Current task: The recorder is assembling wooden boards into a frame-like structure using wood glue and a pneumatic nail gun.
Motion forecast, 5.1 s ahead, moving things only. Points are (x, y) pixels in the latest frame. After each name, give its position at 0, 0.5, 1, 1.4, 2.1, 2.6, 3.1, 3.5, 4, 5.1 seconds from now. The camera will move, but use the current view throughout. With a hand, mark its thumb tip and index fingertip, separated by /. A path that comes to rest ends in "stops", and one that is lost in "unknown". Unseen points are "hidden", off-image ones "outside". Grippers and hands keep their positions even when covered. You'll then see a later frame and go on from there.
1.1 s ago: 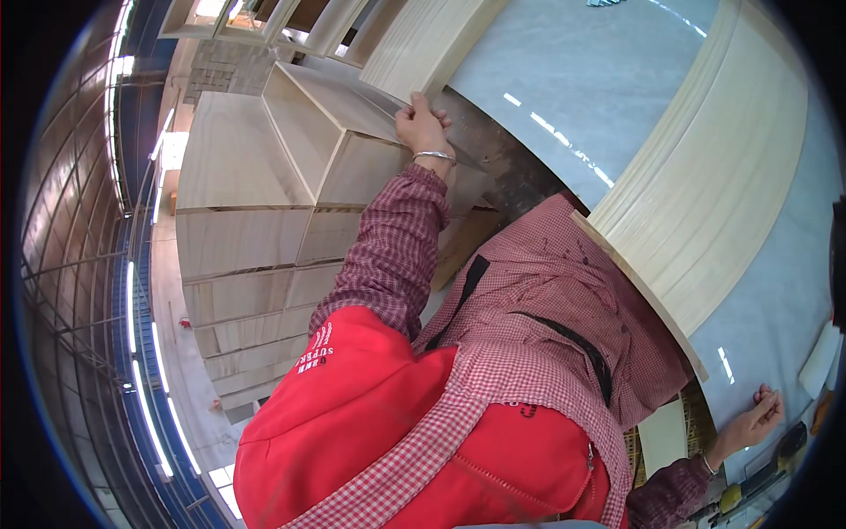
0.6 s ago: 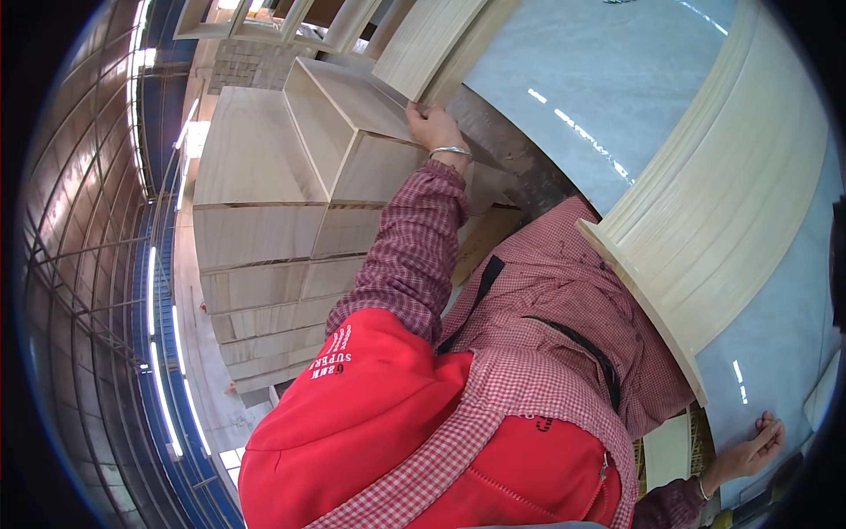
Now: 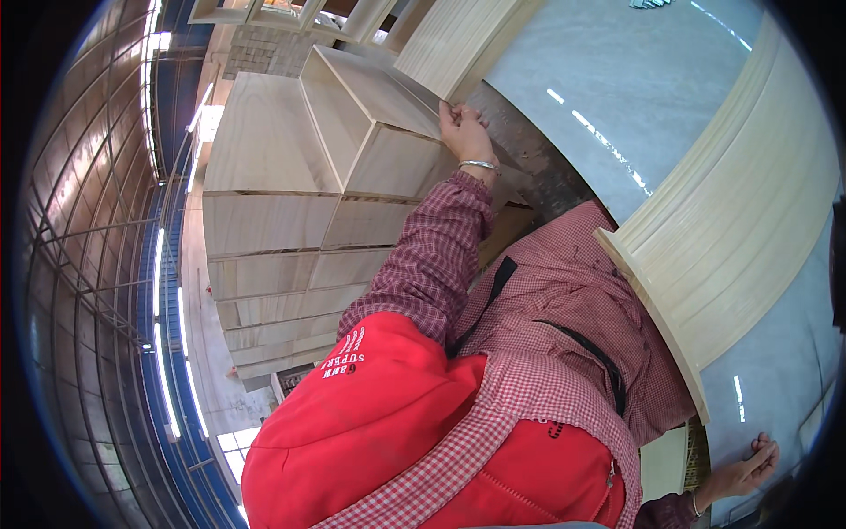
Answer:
left hand: (468, 111)/(446, 100) (478, 117)/(465, 106) (471, 107)/(473, 99) (470, 101)/(475, 99) (476, 108)/(465, 102) (471, 108)/(468, 102) (557, 206)/(562, 164) (599, 248)/(629, 204) (619, 261)/(659, 223) (621, 261)/(660, 237)

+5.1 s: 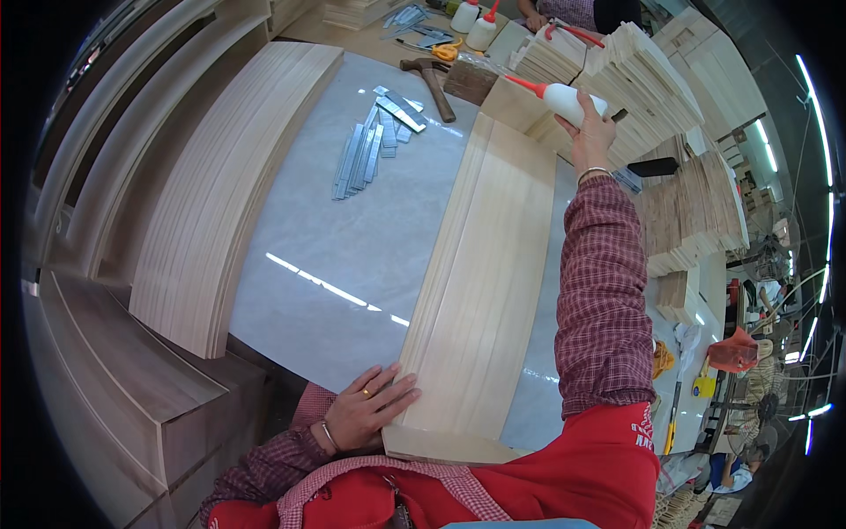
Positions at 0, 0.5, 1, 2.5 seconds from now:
white glue bottle with red nozzle: (570, 103) (564, 100) (578, 102) (651, 204)
right hand: (581, 91)/(591, 106) (573, 88)/(587, 102) (583, 94)/(606, 103) (675, 202)/(664, 198)

